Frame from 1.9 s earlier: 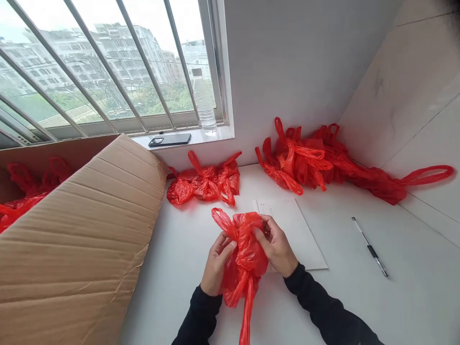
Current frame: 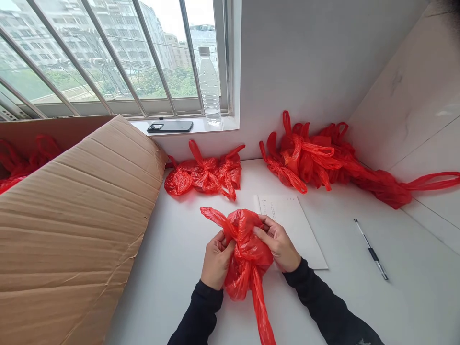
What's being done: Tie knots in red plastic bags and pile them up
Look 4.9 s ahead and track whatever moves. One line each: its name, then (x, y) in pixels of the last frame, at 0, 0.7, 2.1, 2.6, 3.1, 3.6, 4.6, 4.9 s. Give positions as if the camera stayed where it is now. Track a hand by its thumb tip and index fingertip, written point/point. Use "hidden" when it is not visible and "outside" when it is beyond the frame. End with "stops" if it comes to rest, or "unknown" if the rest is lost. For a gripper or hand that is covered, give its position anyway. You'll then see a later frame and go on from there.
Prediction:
knotted red plastic bag: (246, 251) (242, 249) (241, 246) (245, 246) (245, 248) (248, 247) (233, 237) (238, 239)
left hand: (243, 240)/(240, 225) (237, 235)/(238, 229) (239, 238)/(233, 228) (246, 243)/(241, 225) (247, 242)/(239, 221) (249, 243)/(241, 221) (226, 231)/(229, 226) (240, 237)/(233, 224)
right hand: (256, 227)/(250, 218) (251, 229)/(246, 222) (253, 231)/(250, 221) (257, 227)/(252, 215) (257, 224)/(257, 220) (261, 222)/(263, 216) (249, 234)/(245, 231) (251, 229)/(247, 225)

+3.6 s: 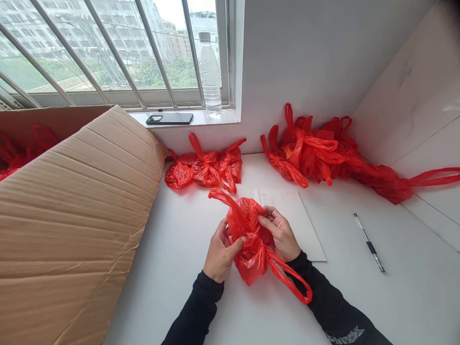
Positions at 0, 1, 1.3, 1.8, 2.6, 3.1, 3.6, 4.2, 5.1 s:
knotted red plastic bag: (248, 239) (234, 230) (238, 231) (238, 234) (236, 231) (230, 223) (227, 220) (232, 221) (232, 223)
left hand: (249, 234)/(242, 214) (226, 223)/(229, 218) (240, 229)/(233, 217) (235, 227)/(235, 223) (236, 230)/(232, 221) (233, 232)/(221, 211) (235, 228)/(224, 209) (246, 232)/(228, 208) (242, 234)/(226, 211)
right hand: (261, 215)/(263, 209) (249, 227)/(245, 224) (251, 222)/(247, 217) (246, 232)/(247, 226) (248, 231)/(252, 228) (247, 232)/(244, 221) (247, 228)/(245, 217) (253, 221)/(249, 214) (271, 209)/(254, 211)

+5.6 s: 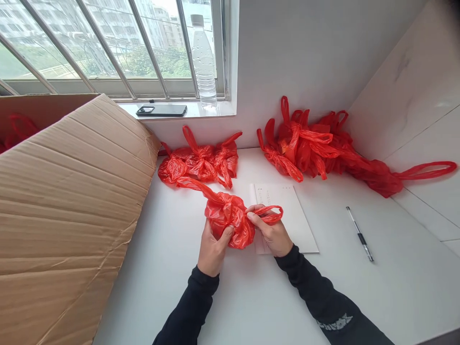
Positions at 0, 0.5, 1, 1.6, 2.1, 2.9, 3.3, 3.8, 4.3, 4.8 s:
knotted red plastic bag: (230, 219) (226, 220) (232, 229) (222, 240) (230, 254) (167, 205) (161, 206) stops
knotted red plastic bag: (279, 160) (279, 160) (279, 160) (279, 160) (279, 160) (279, 160) (279, 160) (274, 153) (210, 216) (231, 228)
left hand: (233, 224)/(226, 206) (236, 229)/(222, 207) (229, 233)/(227, 215) (217, 226)/(206, 204) (227, 232)/(226, 217) (182, 218)/(179, 203) (214, 219)/(217, 201) (215, 222)/(220, 209) (199, 213)/(213, 204) (215, 219)/(221, 204)
right hand: (251, 213)/(247, 213) (276, 202)/(254, 202) (249, 220)/(244, 205) (262, 207)/(241, 209) (244, 224)/(239, 220) (242, 223)/(235, 217) (252, 205)/(246, 202) (270, 159)/(269, 153) (229, 217)/(228, 220) (244, 214)/(243, 211)

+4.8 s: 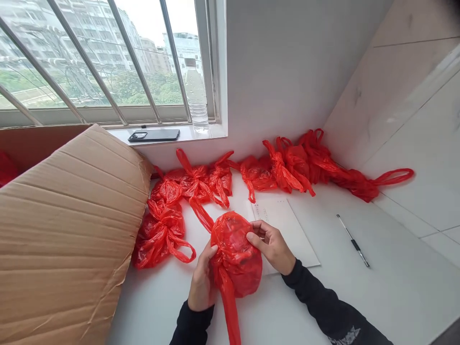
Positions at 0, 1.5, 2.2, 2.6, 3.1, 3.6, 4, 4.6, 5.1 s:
knotted red plastic bag: (236, 253) (239, 256) (243, 260) (239, 260) (241, 257) (243, 252) (246, 259) (235, 243) (238, 250)
left hand: (219, 246)/(223, 228) (241, 252)/(239, 245) (242, 254)/(242, 249) (239, 249)/(238, 239) (245, 256)/(238, 242) (245, 258)/(240, 241) (248, 261)/(244, 252) (238, 253)/(233, 238) (241, 256)/(237, 241)
right hand: (248, 236)/(245, 232) (251, 240)/(248, 219) (255, 234)/(249, 221) (251, 240)/(247, 220) (256, 231)/(253, 221) (254, 233)/(255, 218) (261, 226)/(257, 221) (251, 240)/(251, 214) (249, 244)/(248, 226)

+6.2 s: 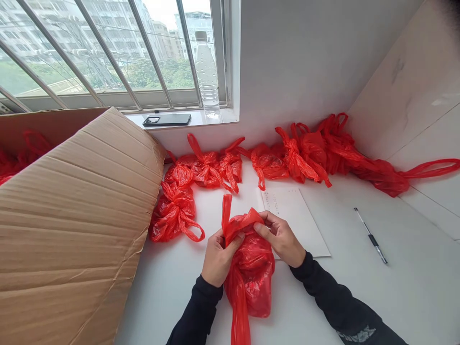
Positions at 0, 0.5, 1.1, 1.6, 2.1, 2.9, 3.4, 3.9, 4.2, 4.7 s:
knotted red plastic bag: (249, 262) (253, 245) (242, 256) (246, 231) (244, 234) (241, 234) (246, 258) (241, 261) (245, 257) (250, 253)
left hand: (245, 235)/(246, 226) (232, 229)/(241, 219) (233, 234)/(226, 214) (232, 227)/(227, 213) (239, 233)/(238, 216) (233, 232)/(230, 211) (243, 239)/(243, 220) (242, 239)/(232, 216) (237, 233)/(230, 213) (233, 227)/(233, 216)
right hand: (256, 226)/(251, 225) (266, 213)/(262, 213) (253, 227)/(254, 229) (268, 213)/(266, 214) (267, 215)/(262, 206) (250, 237)/(247, 227) (257, 224)/(254, 217) (260, 229)/(253, 213) (253, 228)/(251, 227) (263, 221)/(262, 220)

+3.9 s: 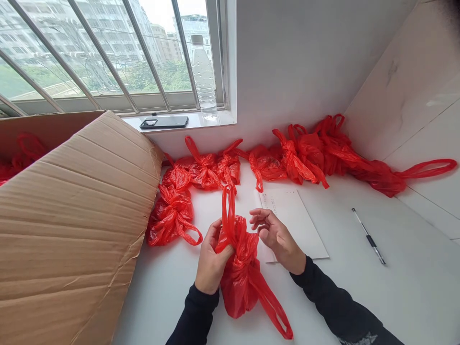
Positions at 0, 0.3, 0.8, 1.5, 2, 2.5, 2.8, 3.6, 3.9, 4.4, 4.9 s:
knotted red plastic bag: (239, 265) (243, 261) (248, 257) (247, 275) (252, 248) (243, 242) (248, 231) (232, 219) (238, 216) (237, 219) (236, 227)
left hand: (239, 242)/(230, 219) (234, 236)/(228, 216) (231, 230)/(231, 219) (238, 235)/(235, 233) (240, 238)/(234, 216) (235, 232)/(235, 225) (247, 241)/(242, 222) (235, 234)/(222, 218) (232, 232)/(223, 213) (236, 234)/(231, 216) (236, 232)/(229, 218)
right hand: (257, 232)/(251, 216) (251, 231)/(249, 230) (260, 224)/(260, 223) (255, 232)/(256, 231) (262, 220)/(257, 219) (255, 229)/(252, 215) (263, 218)/(258, 208) (250, 234)/(251, 205) (254, 229)/(255, 205) (255, 230)/(255, 225) (253, 239)/(254, 229)

